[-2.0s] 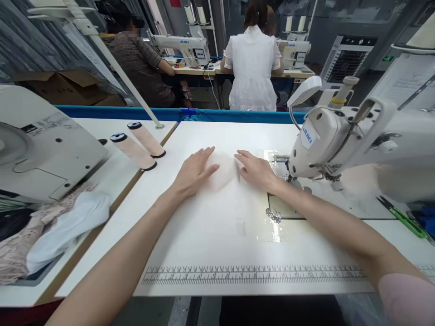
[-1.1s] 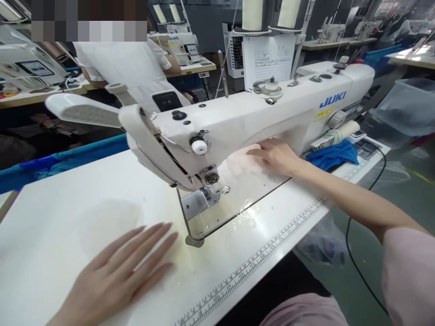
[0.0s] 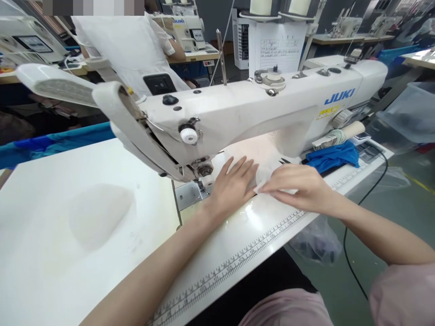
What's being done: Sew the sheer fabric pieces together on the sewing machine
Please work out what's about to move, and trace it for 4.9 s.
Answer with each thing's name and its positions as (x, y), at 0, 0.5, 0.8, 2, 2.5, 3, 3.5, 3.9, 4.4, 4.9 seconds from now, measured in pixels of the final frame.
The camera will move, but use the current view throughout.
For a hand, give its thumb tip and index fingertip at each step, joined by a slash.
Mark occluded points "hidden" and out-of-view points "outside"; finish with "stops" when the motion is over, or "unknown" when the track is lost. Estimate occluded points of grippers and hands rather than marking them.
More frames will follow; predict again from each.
sheer pale pink fabric piece: (262, 174) (270, 186) (271, 188) (227, 235) (209, 256) (224, 276) (216, 273) (208, 266) (199, 262) (191, 252)
left hand: (257, 184)/(258, 165) (263, 183)/(262, 181) (264, 190)/(260, 176) (223, 220)/(233, 214) (209, 223)/(214, 198) (208, 262)/(222, 258) (209, 228)/(201, 205) (212, 232)/(208, 224) (209, 237)/(187, 237) (204, 225)/(200, 214)
right hand: (271, 191)/(261, 192) (275, 166)/(263, 152) (288, 172)/(278, 161) (259, 182)/(255, 170) (228, 229)/(231, 221) (196, 226)/(196, 267) (212, 240)/(192, 232) (217, 220)/(199, 227) (220, 227)/(218, 228) (205, 224)/(206, 226)

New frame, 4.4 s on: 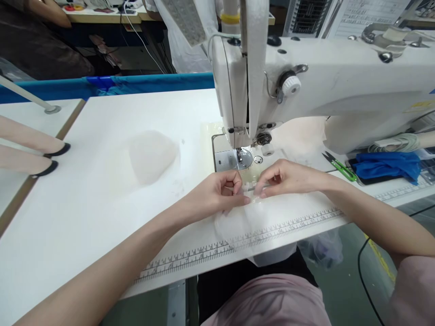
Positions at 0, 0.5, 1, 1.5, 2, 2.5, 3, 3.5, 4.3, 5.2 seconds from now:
sheer pale pink fabric piece: (250, 220) (244, 212) (247, 201) (246, 198) (247, 199) (245, 199) (245, 203) (249, 192) (247, 185) (247, 182)
left hand: (252, 202)/(232, 196) (248, 190)/(241, 180) (243, 182)/(240, 186) (240, 182)/(240, 185) (239, 184)/(239, 187) (242, 183)/(238, 183) (242, 187)/(240, 195) (237, 184)/(246, 176) (234, 182)/(245, 170) (237, 178)/(246, 166)
right hand: (259, 197)/(255, 197) (247, 190)/(247, 192) (250, 178)/(257, 180) (249, 182)/(249, 177) (250, 182)/(247, 179) (252, 182)/(247, 181) (249, 184)/(247, 185) (245, 170)/(245, 172) (251, 169)/(252, 170) (251, 167)/(248, 163)

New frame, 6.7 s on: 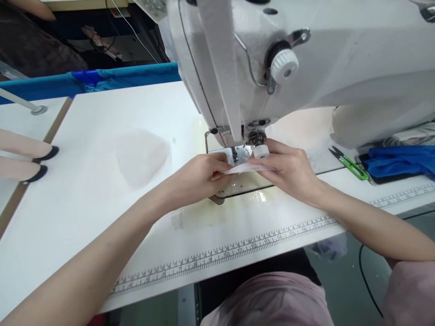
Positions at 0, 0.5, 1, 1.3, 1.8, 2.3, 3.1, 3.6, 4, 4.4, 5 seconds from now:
sheer pale pink fabric piece: (243, 168) (239, 180) (237, 175) (239, 170) (238, 166) (240, 162) (236, 166) (237, 165) (235, 163) stops
left hand: (237, 176)/(230, 188) (235, 196)/(245, 189) (233, 196)/(245, 184) (231, 185)/(245, 174) (230, 175)/(236, 171) (233, 163)/(234, 174) (230, 185)/(243, 176) (230, 173)/(238, 166) (228, 175)/(237, 169) (227, 171)/(236, 166) (227, 169)/(235, 164)
right hand: (255, 164)/(247, 164) (253, 187)/(253, 193) (252, 182)/(250, 188) (252, 171)/(245, 176) (246, 169)/(241, 170) (243, 163)/(244, 165) (251, 171)/(245, 180) (250, 164)/(243, 166) (246, 173)/(240, 172) (246, 171)/(240, 168) (246, 168)/(242, 166)

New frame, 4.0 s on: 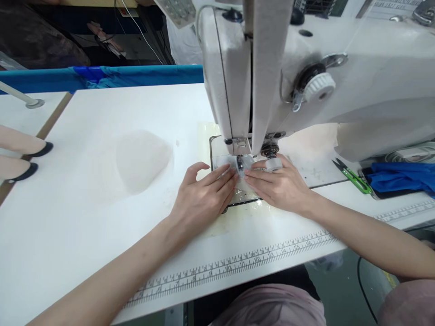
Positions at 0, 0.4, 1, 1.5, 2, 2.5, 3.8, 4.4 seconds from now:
left hand: (234, 184)/(244, 177) (233, 179)/(242, 174) (233, 177)/(241, 172) (233, 180)/(229, 179) (235, 183)/(243, 175) (243, 193)/(245, 176) (233, 193)/(240, 188) (236, 198)/(243, 184)
right hand: (252, 182)/(245, 180) (252, 180)/(245, 176) (251, 176)/(247, 174) (263, 174)/(245, 174) (259, 181)/(246, 179) (253, 180)/(250, 174) (247, 213)/(250, 186) (256, 190)/(251, 195)

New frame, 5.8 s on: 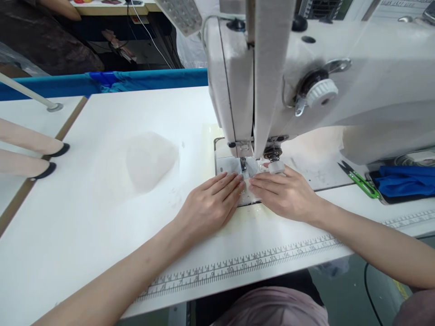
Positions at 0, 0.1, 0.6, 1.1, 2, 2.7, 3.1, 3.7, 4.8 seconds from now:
sheer pale pink fabric piece: (245, 176) (246, 176) (246, 175) (244, 174) (243, 171) (245, 168) (242, 169) (245, 209) (247, 216)
left hand: (240, 199)/(248, 186) (240, 197)/(247, 185) (239, 200)/(247, 188) (237, 194)/(245, 184) (243, 195)/(243, 178) (244, 189)/(242, 170) (238, 187)/(234, 170) (234, 192)/(227, 191) (246, 199)/(240, 196)
right hand: (258, 189)/(252, 190) (257, 188)/(251, 189) (258, 190)/(252, 191) (260, 186)/(251, 188) (253, 186)/(248, 177) (254, 179)/(254, 175) (266, 174)/(254, 171) (273, 196)/(268, 213) (250, 198)/(252, 199)

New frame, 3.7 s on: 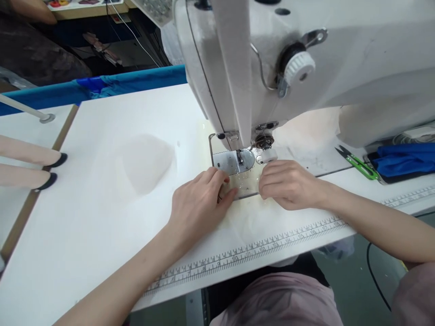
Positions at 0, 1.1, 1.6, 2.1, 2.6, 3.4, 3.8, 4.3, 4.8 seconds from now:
sheer pale pink fabric piece: (245, 201) (245, 207) (247, 207) (248, 207) (249, 206) (253, 206) (257, 208) stops
left hand: (232, 186)/(226, 185) (243, 191)/(238, 188) (239, 189)/(244, 182) (238, 189)/(240, 189) (239, 190)/(241, 190) (240, 192)/(242, 185) (244, 196)/(247, 198) (246, 196)/(250, 196) (245, 197)/(247, 199)
right hand: (270, 186)/(267, 202) (247, 190)/(250, 190) (254, 187)/(252, 192) (251, 189)/(248, 184) (252, 189)/(248, 186) (259, 197)/(253, 199) (260, 203)/(259, 204) (260, 204)/(259, 205) (258, 205)/(261, 207)

